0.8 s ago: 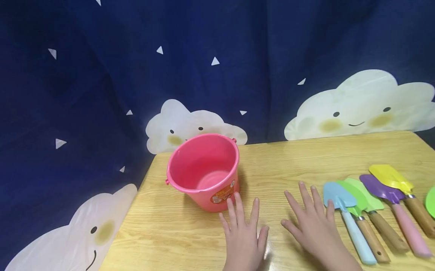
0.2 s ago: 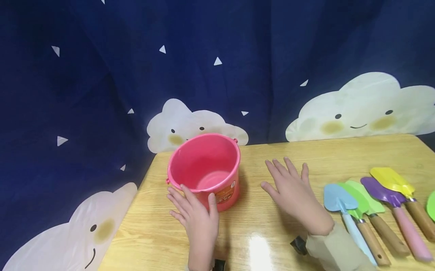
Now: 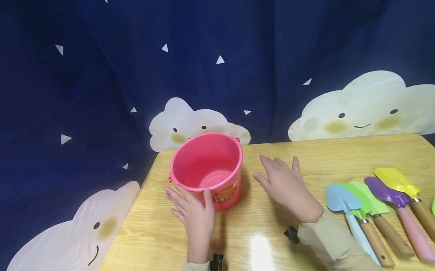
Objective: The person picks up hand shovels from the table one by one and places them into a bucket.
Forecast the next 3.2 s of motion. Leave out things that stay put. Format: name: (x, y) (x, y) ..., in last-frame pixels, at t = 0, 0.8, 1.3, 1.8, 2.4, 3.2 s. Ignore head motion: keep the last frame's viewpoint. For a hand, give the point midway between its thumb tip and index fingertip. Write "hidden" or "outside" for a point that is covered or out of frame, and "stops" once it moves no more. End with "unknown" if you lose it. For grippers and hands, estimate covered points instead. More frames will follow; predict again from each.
pink plastic bucket: (208, 171) (208, 171) (208, 170) (212, 171) (226, 172) (254, 175)
left hand: (193, 185) (189, 181) (185, 178) (193, 179) (208, 185) (229, 188)
right hand: (258, 164) (235, 159) (238, 163) (245, 164) (261, 168) (291, 176)

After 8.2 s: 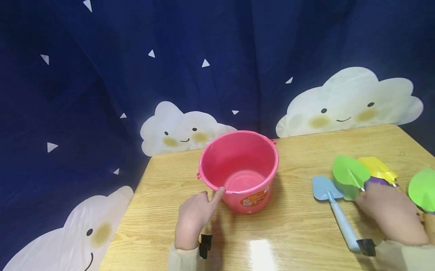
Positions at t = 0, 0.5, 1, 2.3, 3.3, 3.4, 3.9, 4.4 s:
bright green shovel with wooden handle: hidden (360, 185) (353, 165) (295, 137) (263, 149) (260, 151) (254, 162) (249, 168)

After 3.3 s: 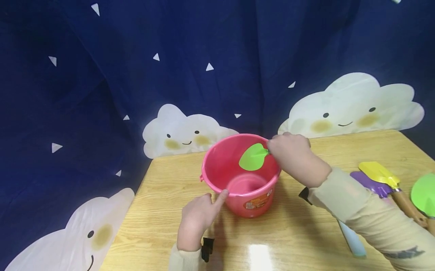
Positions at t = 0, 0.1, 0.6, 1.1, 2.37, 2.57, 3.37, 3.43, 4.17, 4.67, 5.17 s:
bright green shovel with wooden handle: (266, 152) (264, 153) (257, 164) (252, 171) (257, 183) (253, 177) (256, 169) stops
right hand: (278, 154) (276, 154) (269, 162) (260, 168) (257, 173) (255, 168) (271, 154) (275, 153) (315, 167) (329, 189) (338, 204)

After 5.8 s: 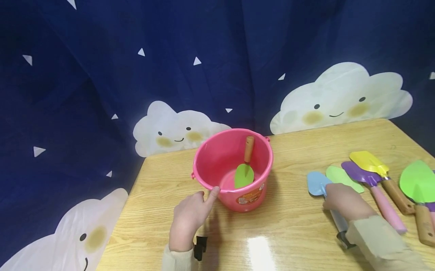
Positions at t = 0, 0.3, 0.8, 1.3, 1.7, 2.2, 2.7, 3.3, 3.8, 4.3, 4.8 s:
light blue shovel: (328, 198) (325, 192) (327, 178) (331, 167) (333, 158) (331, 145) (324, 135) (314, 130) (296, 130) (270, 138) (260, 153)
right hand: (329, 203) (327, 202) (332, 188) (335, 175) (338, 165) (336, 151) (330, 140) (322, 136) (306, 134) (277, 142) (264, 157)

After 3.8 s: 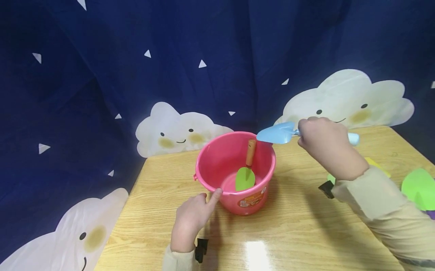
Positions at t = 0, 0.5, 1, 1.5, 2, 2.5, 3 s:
light blue shovel: (300, 133) (274, 140) (263, 155) (259, 163) (264, 162) stops
right hand: (309, 138) (280, 145) (267, 160) (257, 171) (257, 176) (255, 176) (252, 178)

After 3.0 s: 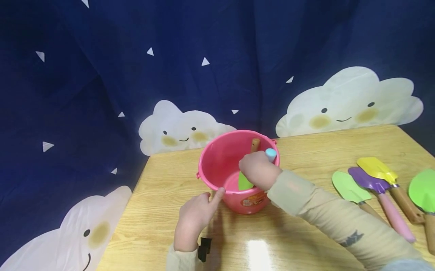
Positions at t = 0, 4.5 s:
light blue shovel: (267, 160) (247, 167)

